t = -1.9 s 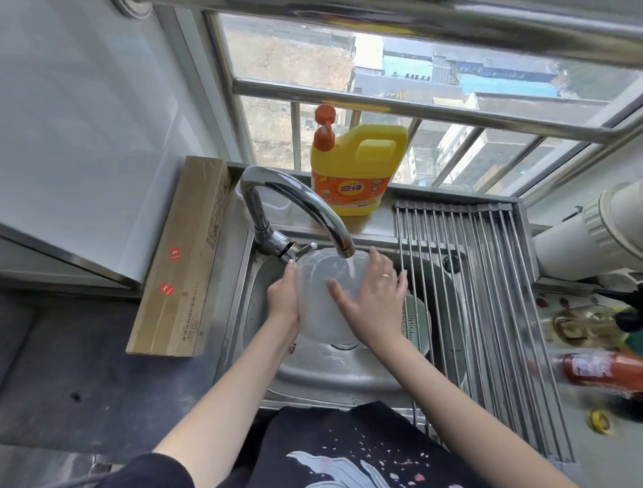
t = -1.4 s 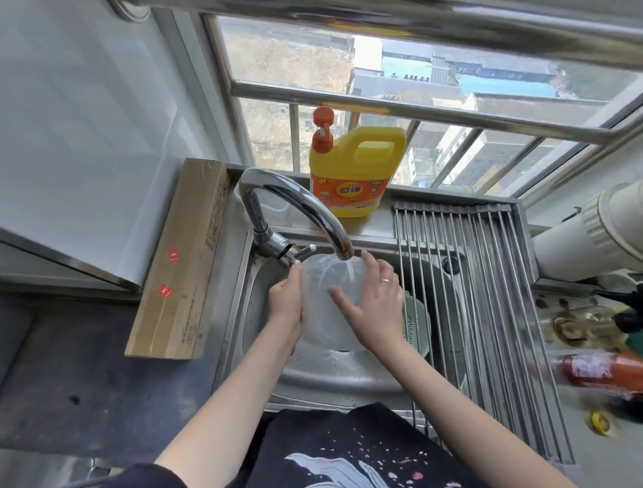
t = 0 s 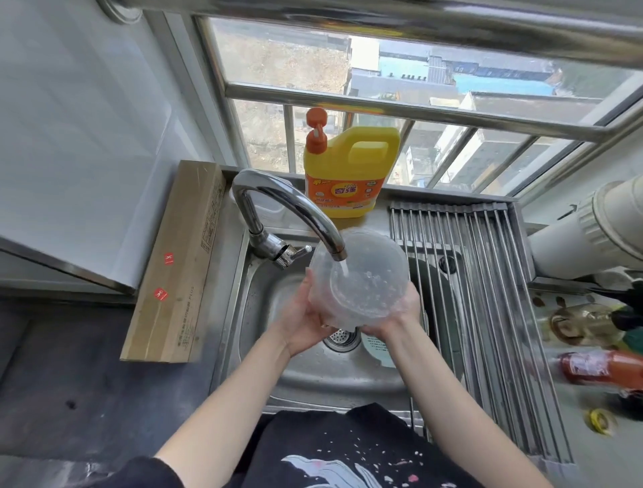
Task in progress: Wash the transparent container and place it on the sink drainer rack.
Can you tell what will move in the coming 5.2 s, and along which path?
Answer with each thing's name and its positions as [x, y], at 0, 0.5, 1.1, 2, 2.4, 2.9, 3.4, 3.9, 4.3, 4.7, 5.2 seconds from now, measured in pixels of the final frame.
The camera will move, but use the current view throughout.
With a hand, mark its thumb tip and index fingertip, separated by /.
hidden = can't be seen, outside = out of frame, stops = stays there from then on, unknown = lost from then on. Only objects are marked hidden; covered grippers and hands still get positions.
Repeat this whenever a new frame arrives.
transparent plastic container: [359, 279] [370, 303] [358, 311] [385, 309] [408, 334] [421, 337] [418, 343] [469, 263] [465, 232] [443, 237] [443, 239]
left hand: [312, 267]/[344, 280] [349, 264]/[346, 279] [320, 278]/[341, 301] [337, 333]/[332, 323] [331, 318]/[344, 317] [332, 317]/[342, 317] [381, 317]/[378, 326] [434, 278]/[433, 228] [451, 266]/[420, 203] [440, 260]/[402, 227] [365, 317]/[373, 301]
right hand: [381, 274]/[371, 272] [426, 284]/[387, 285] [396, 273]/[399, 295] [408, 331]/[423, 293] [422, 361]/[459, 341] [444, 369]/[464, 336] [452, 315]/[481, 292] [558, 243]/[488, 254] [500, 223]/[485, 207] [472, 223]/[482, 206] [404, 295]/[397, 292]

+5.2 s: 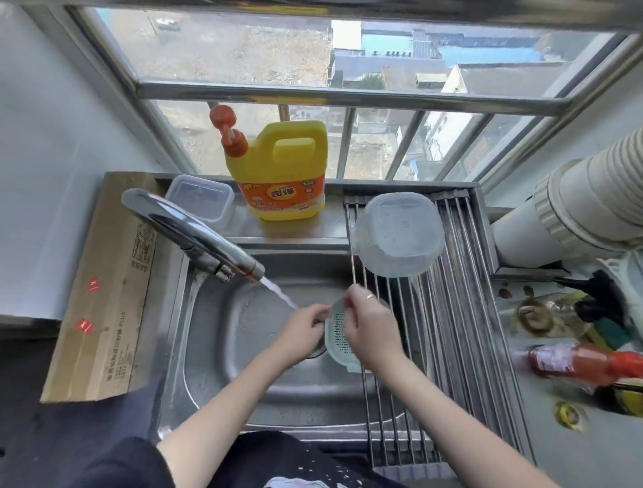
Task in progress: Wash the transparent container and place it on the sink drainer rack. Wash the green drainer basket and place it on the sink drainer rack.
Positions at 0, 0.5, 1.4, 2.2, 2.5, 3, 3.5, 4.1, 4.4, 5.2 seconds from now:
green drainer basket: [352, 334] [352, 334] [347, 308] [278, 306] [278, 305] [290, 304] [281, 300] [282, 305] [293, 300] [280, 309]
left hand: [319, 327]/[329, 307] [265, 383]/[281, 357] [332, 358]/[337, 342] [248, 322]/[247, 325] [247, 343]/[257, 320] [246, 325]/[229, 287] [267, 336]/[250, 314] [260, 340]/[239, 303] [266, 338]/[246, 296] [264, 357]/[273, 338]
right hand: [350, 304]/[345, 300] [329, 345]/[329, 349] [321, 326]/[321, 338] [278, 367]/[274, 368] [286, 356]/[281, 341] [315, 334]/[313, 340] [302, 336]/[305, 333] [308, 338]/[293, 307] [307, 334]/[295, 297] [324, 325]/[317, 327]

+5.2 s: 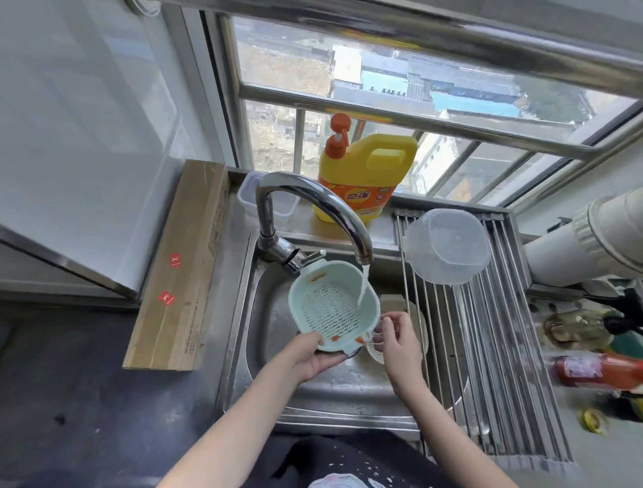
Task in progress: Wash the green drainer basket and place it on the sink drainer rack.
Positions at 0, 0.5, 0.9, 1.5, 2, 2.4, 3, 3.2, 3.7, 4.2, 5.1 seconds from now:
green drainer basket: [334, 305] [324, 287] [322, 290] [346, 305] [357, 304] [366, 300] [365, 319] [366, 330] [357, 324] [349, 310] [340, 295]
left hand: [324, 347]/[330, 331] [326, 319]/[337, 308] [325, 322]/[332, 307] [320, 333]/[323, 311] [332, 322]/[320, 292] [333, 327]/[323, 289] [325, 294]/[333, 275] [330, 298]/[344, 280] [324, 288]/[346, 271] [332, 274]/[329, 257] [308, 310]/[292, 270]
right hand: [386, 319]/[380, 320] [346, 307]/[356, 307] [343, 298]/[349, 306] [386, 300]/[394, 322] [360, 343]/[346, 313] [379, 329]/[366, 308] [374, 330]/[324, 321] [384, 331]/[335, 338] [372, 325]/[343, 305] [373, 364]/[361, 358] [349, 349]/[326, 313]

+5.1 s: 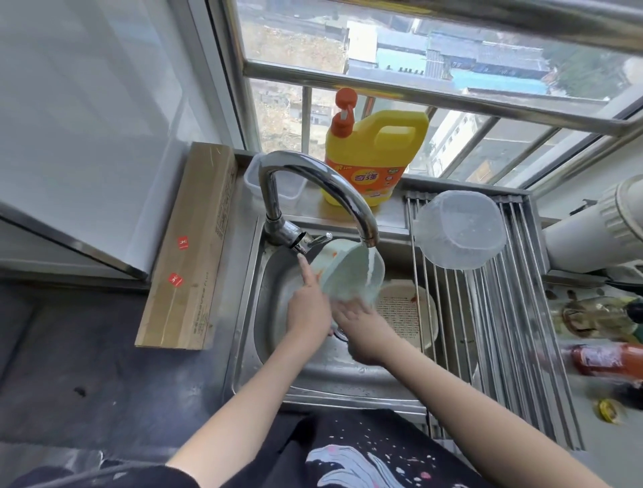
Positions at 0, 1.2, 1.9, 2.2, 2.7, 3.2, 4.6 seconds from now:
green drainer basket: [347, 279] [355, 280] [352, 277] [353, 285] [353, 283] [336, 283] [361, 283]
left hand: [314, 293]/[298, 253] [316, 292]/[316, 251] [313, 288]/[313, 246] [313, 293]/[314, 256] [315, 293]/[316, 255] [299, 299]/[298, 279] [323, 302]/[329, 285]
right hand: [356, 332]/[333, 297] [367, 307]/[360, 270] [346, 337]/[329, 297] [361, 310]/[371, 268] [378, 314]/[374, 269] [387, 320]/[377, 274] [357, 327]/[357, 327]

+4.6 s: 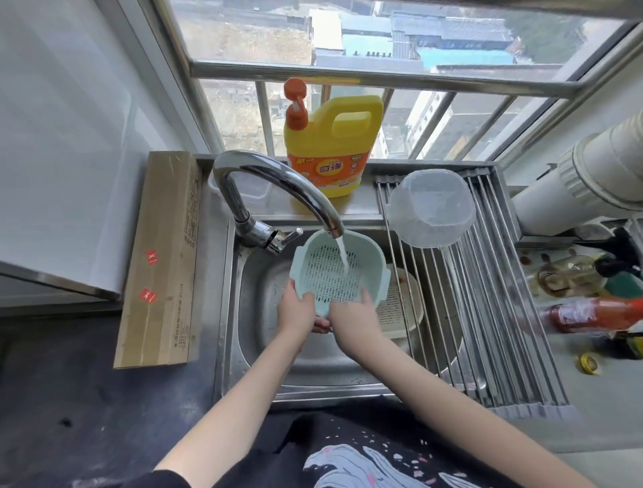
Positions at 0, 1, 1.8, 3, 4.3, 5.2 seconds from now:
green drainer basket: [340, 274] [344, 304] [319, 283] [325, 271] [330, 285] [305, 289]
left hand: [303, 298]/[308, 280] [360, 226]/[349, 239] [326, 243]/[335, 253] [320, 236]/[332, 243] [328, 253]/[336, 257] [305, 234]/[315, 243]
right hand: [341, 318]/[341, 318] [365, 274]/[362, 299] [343, 250]/[334, 247] [311, 279]/[317, 247] [340, 240]/[344, 246] [298, 298]/[307, 254]

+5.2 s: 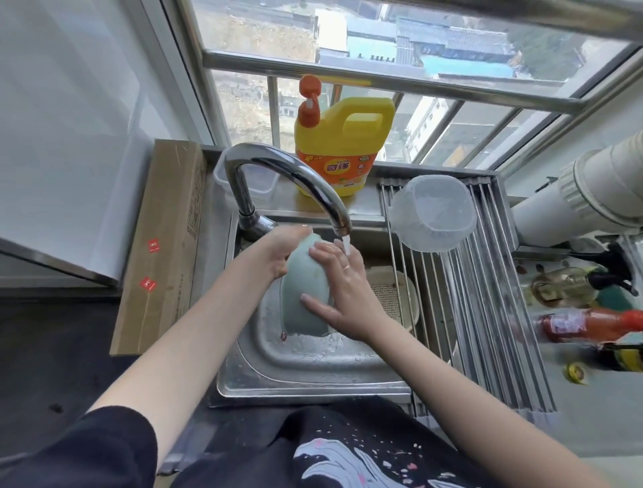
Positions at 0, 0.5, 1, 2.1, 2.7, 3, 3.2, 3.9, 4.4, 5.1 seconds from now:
green drainer basket: [306, 286] [309, 294] [312, 295] [340, 276] [332, 279] [341, 281] [331, 282] [333, 288] [334, 285] [331, 268]
left hand: [309, 231]/[319, 240] [314, 242]/[319, 250] [313, 246]/[316, 250] [323, 236]/[333, 255] [333, 269]/[340, 277] [340, 296]/[349, 265] [336, 304]/[341, 271] [310, 246]/[339, 249] [335, 261]/[361, 269] [324, 241]/[340, 263]
right hand: [300, 294]/[311, 251] [302, 309]/[313, 257] [306, 296]/[313, 261] [331, 292]/[317, 274] [352, 303]/[356, 283] [335, 280]/[331, 251] [340, 256]/[345, 231] [324, 279]/[330, 253] [362, 252]/[365, 238] [372, 276]/[382, 249]

